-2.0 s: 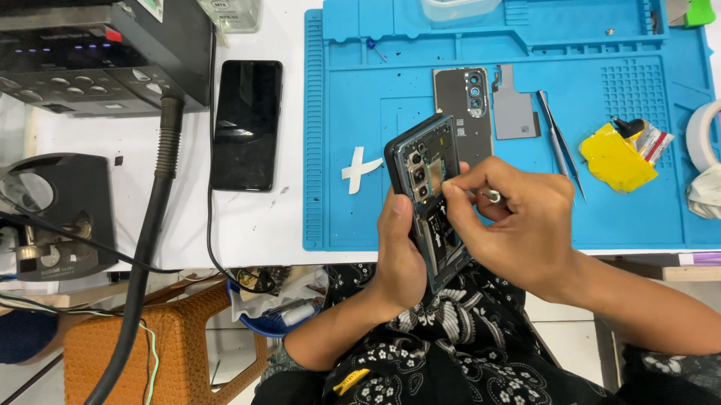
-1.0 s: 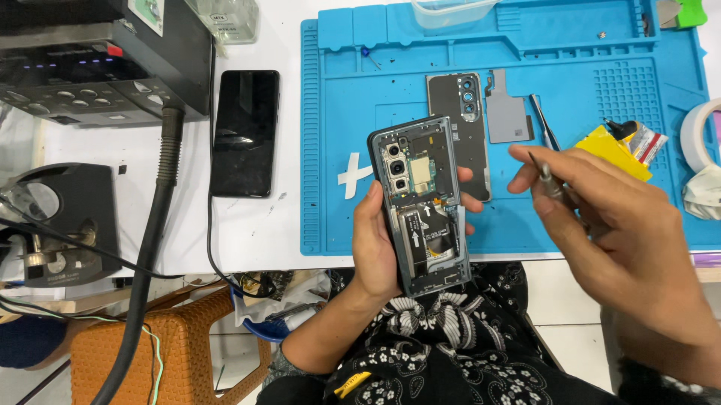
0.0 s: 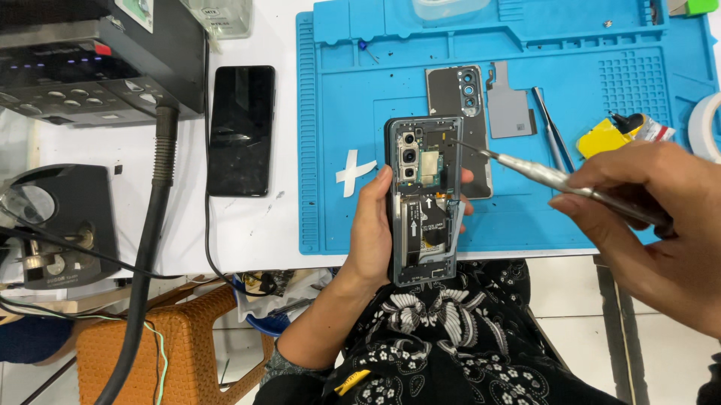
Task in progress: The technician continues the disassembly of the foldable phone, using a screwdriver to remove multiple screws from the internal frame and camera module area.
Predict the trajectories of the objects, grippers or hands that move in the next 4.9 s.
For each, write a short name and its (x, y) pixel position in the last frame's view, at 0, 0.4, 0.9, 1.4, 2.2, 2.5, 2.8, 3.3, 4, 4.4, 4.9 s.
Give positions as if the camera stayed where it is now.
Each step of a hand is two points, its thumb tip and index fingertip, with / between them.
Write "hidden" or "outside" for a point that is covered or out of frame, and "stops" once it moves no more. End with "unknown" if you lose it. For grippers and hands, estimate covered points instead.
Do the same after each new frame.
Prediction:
opened foldable phone with exposed internals: (425, 200) (432, 203) (435, 205) (435, 206) (433, 208) (433, 205) (434, 206) (433, 206) (433, 207) (410, 199) (401, 198)
silver precision screwdriver: (563, 182) (546, 168) (541, 167) (534, 169) (544, 163) (532, 162) (538, 160) (546, 162) (542, 166) (584, 139) (523, 162)
left hand: (390, 172)/(454, 163) (397, 176)/(459, 172) (406, 181)/(462, 176) (406, 179)/(465, 186) (405, 177)/(463, 184) (403, 178)/(458, 180) (403, 179)/(458, 180) (403, 180)/(460, 183) (403, 179)/(459, 180) (373, 172)/(435, 162) (359, 175)/(418, 151)
right hand: (565, 208)/(574, 188) (563, 191)/(547, 172) (545, 196)/(539, 169) (516, 197)/(525, 163) (496, 225)/(493, 126) (536, 174)/(498, 161) (522, 181)/(500, 159) (519, 217)/(503, 157) (534, 192)/(516, 157) (576, 160)/(599, 138) (525, 176)/(495, 122)

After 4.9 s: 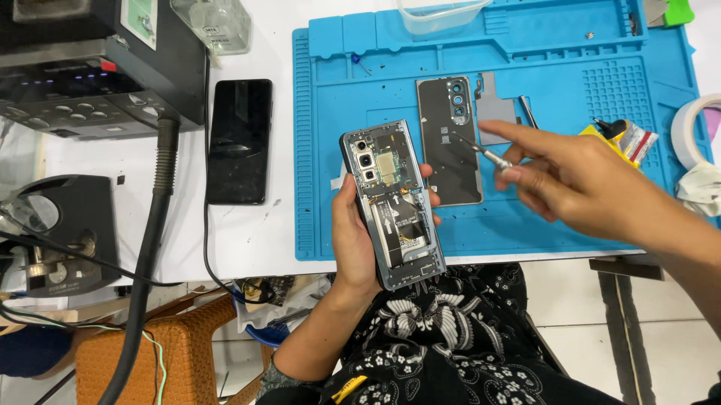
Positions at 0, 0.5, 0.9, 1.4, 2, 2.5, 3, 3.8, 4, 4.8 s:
opened foldable phone with exposed internals: (393, 204) (394, 204) (407, 211) (415, 214) (417, 216) (416, 215) (421, 217) stops
silver precision screwdriver: (510, 168) (517, 195) (534, 179) (537, 157) (539, 157) (532, 158) (540, 162) (533, 169) (534, 169) (522, 161)
left hand: (352, 182)/(409, 159) (353, 182)/(410, 161) (374, 184)/(434, 176) (383, 188)/(448, 188) (385, 190)/(446, 188) (385, 188)/(447, 188) (390, 192)/(448, 189) (397, 191)/(452, 197) stops
right hand: (512, 181)/(482, 129) (529, 213)/(465, 177) (530, 199)/(520, 149) (545, 172)/(532, 167) (541, 166)/(541, 165) (542, 173)/(531, 171) (543, 176)/(534, 154) (532, 200)/(509, 166) (542, 188)/(511, 162) (523, 181)/(531, 161)

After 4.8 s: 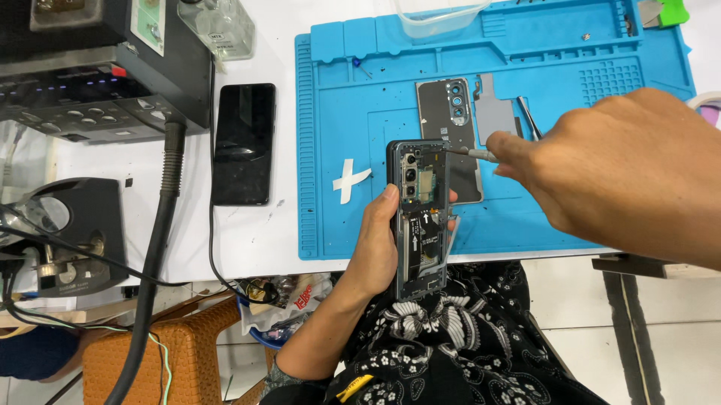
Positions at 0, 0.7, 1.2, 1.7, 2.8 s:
opened foldable phone with exposed internals: (419, 218) (419, 218) (417, 219) (418, 219) (394, 209)
left hand: (396, 191)/(444, 194) (392, 193)/(445, 196) (392, 193)/(444, 195) (392, 194)/(443, 194) (357, 187)/(408, 165)
right hand: (517, 179)/(526, 160) (501, 179)/(563, 184) (568, 163)/(520, 154) (495, 189)/(528, 155) (524, 210)/(465, 170)

